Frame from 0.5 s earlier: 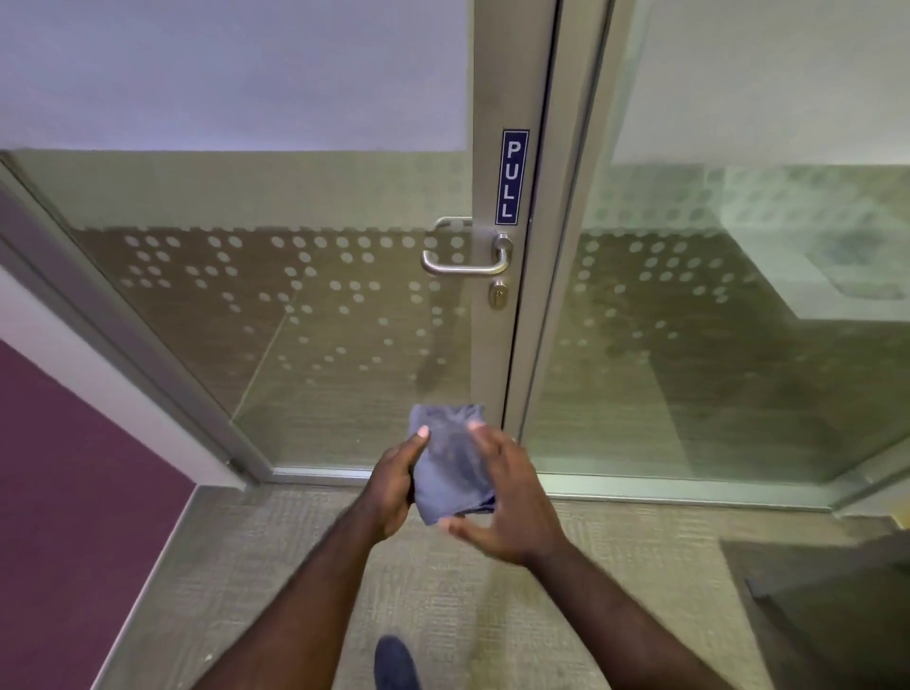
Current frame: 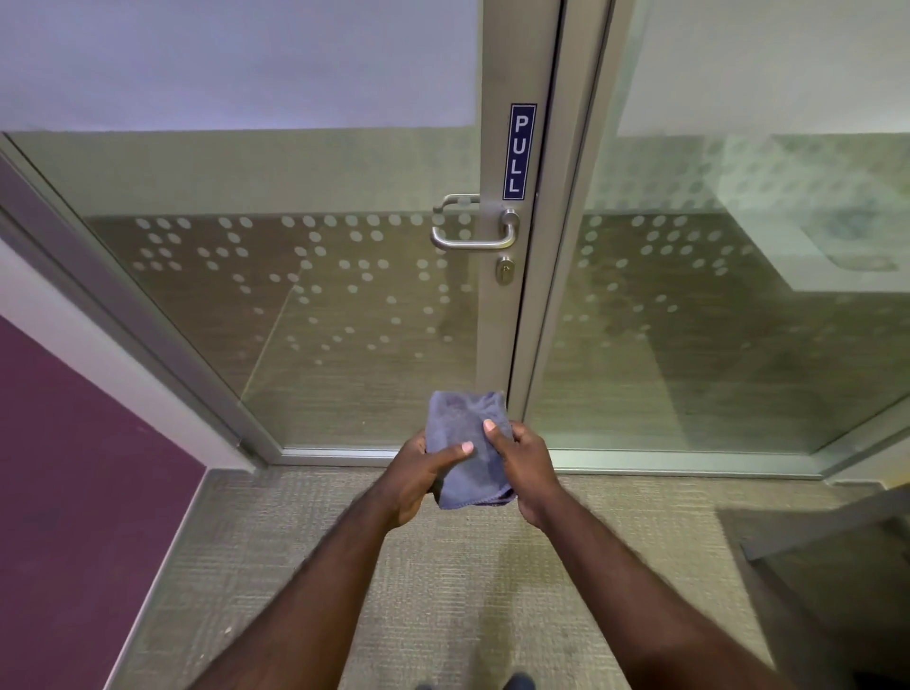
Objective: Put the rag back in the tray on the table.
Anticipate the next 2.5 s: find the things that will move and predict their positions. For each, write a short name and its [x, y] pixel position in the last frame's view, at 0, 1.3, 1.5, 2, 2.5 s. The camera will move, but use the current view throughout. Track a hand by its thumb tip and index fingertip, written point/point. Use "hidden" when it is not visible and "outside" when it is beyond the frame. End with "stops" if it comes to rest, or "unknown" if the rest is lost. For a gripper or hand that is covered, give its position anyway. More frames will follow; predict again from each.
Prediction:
gray-purple folded rag: [471, 448] [707, 439] [844, 449] outside outside
left hand: [474, 451]/[470, 430] [700, 429]/[682, 387] [832, 436]/[819, 374] outside outside
right hand: [485, 422]/[478, 426] [742, 444]/[736, 425] [888, 458]/[884, 436] outside outside

